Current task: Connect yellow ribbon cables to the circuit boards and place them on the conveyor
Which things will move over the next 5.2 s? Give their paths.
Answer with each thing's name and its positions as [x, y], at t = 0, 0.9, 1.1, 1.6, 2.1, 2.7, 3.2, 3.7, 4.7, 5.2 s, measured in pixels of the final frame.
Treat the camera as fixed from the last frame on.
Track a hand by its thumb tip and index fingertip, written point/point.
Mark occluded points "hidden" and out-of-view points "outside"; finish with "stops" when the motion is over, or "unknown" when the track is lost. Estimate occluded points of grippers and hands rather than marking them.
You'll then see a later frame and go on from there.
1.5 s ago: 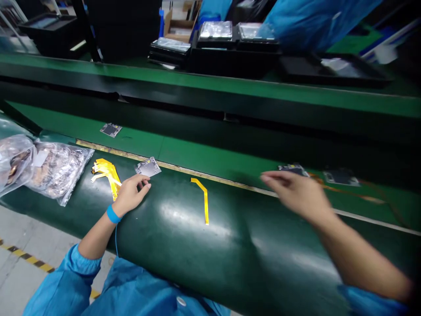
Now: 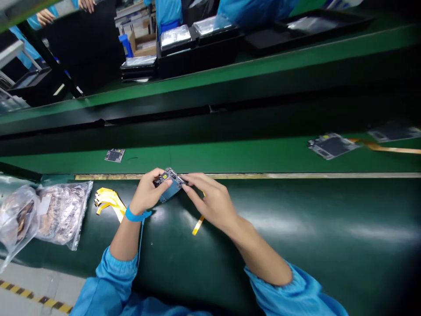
circuit board: [168, 184] [165, 182] [170, 190] [171, 195] [168, 191] [167, 188] [166, 189] [170, 192] stops
yellow ribbon cable: [201, 219] [201, 219] [201, 219] [201, 219] [201, 219] [208, 209] [208, 199] [206, 211] [211, 217] [212, 217]
left hand: [171, 180]/[169, 181] [168, 179]/[165, 181] [174, 187]/[169, 189] [176, 194]/[171, 195] [173, 188]/[168, 191] [172, 187]/[168, 190] [171, 186]/[165, 189] [175, 189]/[169, 191] [177, 192]/[172, 194] [178, 193]/[172, 195]
right hand: [184, 185]/[178, 177] [183, 191]/[175, 179] [187, 191]/[181, 190] [185, 198]/[183, 200] [205, 188]/[202, 191] [206, 189]/[205, 189] [197, 184]/[194, 184] [190, 190]/[187, 189] [189, 193]/[187, 196] [188, 193]/[188, 196]

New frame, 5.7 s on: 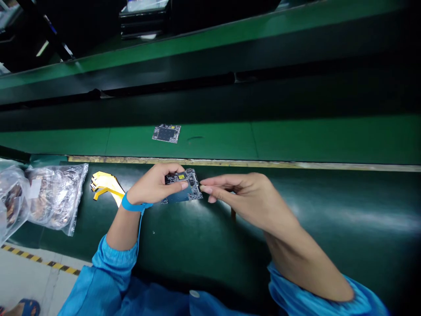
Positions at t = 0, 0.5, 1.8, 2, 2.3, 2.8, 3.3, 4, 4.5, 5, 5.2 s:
circuit board: [182, 186] [183, 187] [188, 186] [188, 189] [187, 190] [190, 190] [189, 190] [189, 191] [187, 185] [183, 186] [182, 186]
yellow ribbon cable: [233, 211] [223, 195] [222, 215] [229, 220] [229, 218] [231, 218] [232, 217] [229, 214] [227, 214] [225, 215] [223, 214]
left hand: [191, 184]/[185, 184] [191, 186]/[185, 186] [185, 180]/[190, 174] [188, 182]/[193, 178] [194, 195]/[204, 192] [199, 197]/[207, 196] [202, 198]/[208, 194] [202, 198]/[205, 193] [206, 195]/[199, 185] [200, 214]/[199, 191] [199, 217]/[201, 191]
right hand: [199, 186]/[196, 186] [194, 190]/[194, 186] [199, 191]/[198, 192] [210, 192]/[205, 190] [217, 192]/[209, 187] [216, 192]/[214, 193] [216, 190]/[214, 193] [215, 190]/[214, 194] [214, 189]/[211, 192] stops

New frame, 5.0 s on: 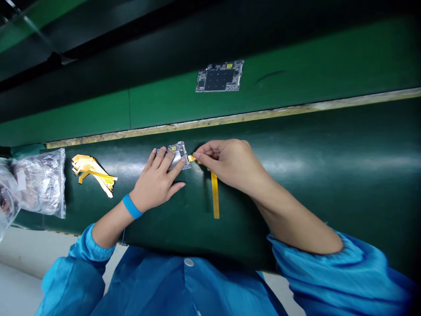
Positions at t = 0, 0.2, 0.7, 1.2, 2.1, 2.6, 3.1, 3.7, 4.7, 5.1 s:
circuit board: [174, 157] [173, 157] [172, 156] [170, 146] [202, 71] stops
yellow ribbon cable: [214, 180] [211, 180] [212, 178] [210, 159] [246, 70] stops
circuit board: [220, 77] [220, 77] [220, 77] [220, 77] hidden hidden [195, 167] [168, 186] [186, 187] [181, 178]
yellow ribbon cable: hidden hidden hidden hidden hidden hidden [103, 177] [98, 174] [232, 208] [226, 192]
left hand: [185, 184]/[183, 160] [184, 186]/[185, 160] [184, 183]/[188, 160] [149, 157]/[147, 144] [113, 156]/[117, 153] [105, 173]/[110, 172] [76, 177]/[79, 176] [82, 184]/[83, 185] [192, 182]/[195, 175] [180, 179]/[189, 177]
right hand: [196, 154]/[195, 160] [195, 154]/[195, 159] [196, 154]/[194, 158] [179, 138]/[175, 134] unknown

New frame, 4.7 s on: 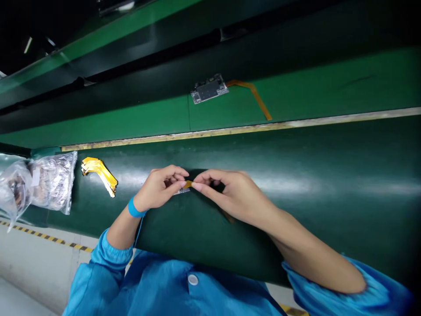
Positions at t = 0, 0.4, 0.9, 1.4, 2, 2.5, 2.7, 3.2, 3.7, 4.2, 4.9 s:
circuit board: [180, 188] [177, 181] [180, 183] [178, 182] [175, 181] stops
yellow ribbon cable: [220, 207] [212, 193] [214, 195] [208, 196] [211, 196] [210, 196] [212, 198] stops
left hand: [186, 183]/[189, 178] [176, 181]/[185, 181] [176, 183]/[188, 185] [182, 183]/[184, 184] [180, 210]/[184, 195] [179, 210]/[185, 196] [180, 211]/[186, 196] [181, 212]/[188, 197] [180, 212]/[188, 196] [179, 211]/[187, 196] [181, 213]/[191, 196]
right hand: [193, 183]/[193, 188] [198, 175]/[207, 184] [199, 177]/[206, 184] [193, 179]/[201, 187] [196, 180]/[201, 187] [196, 179]/[201, 187] [199, 182]/[201, 187] [199, 182]/[201, 188] [197, 181]/[198, 187] stops

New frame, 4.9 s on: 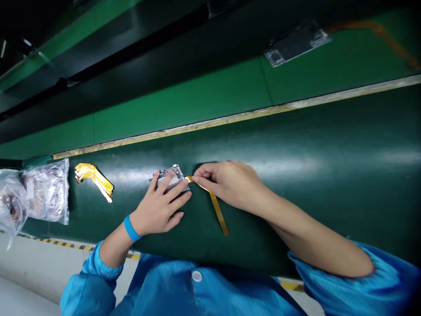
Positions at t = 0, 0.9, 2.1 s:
circuit board: [170, 180] [156, 170] [172, 87]
yellow ribbon cable: [213, 197] [203, 183] [213, 66]
left hand: [182, 213]/[190, 194] [152, 190]/[155, 185] [154, 188]/[155, 193]
right hand: [196, 176]/[195, 182] [191, 161]/[196, 165] [160, 175]/[160, 176]

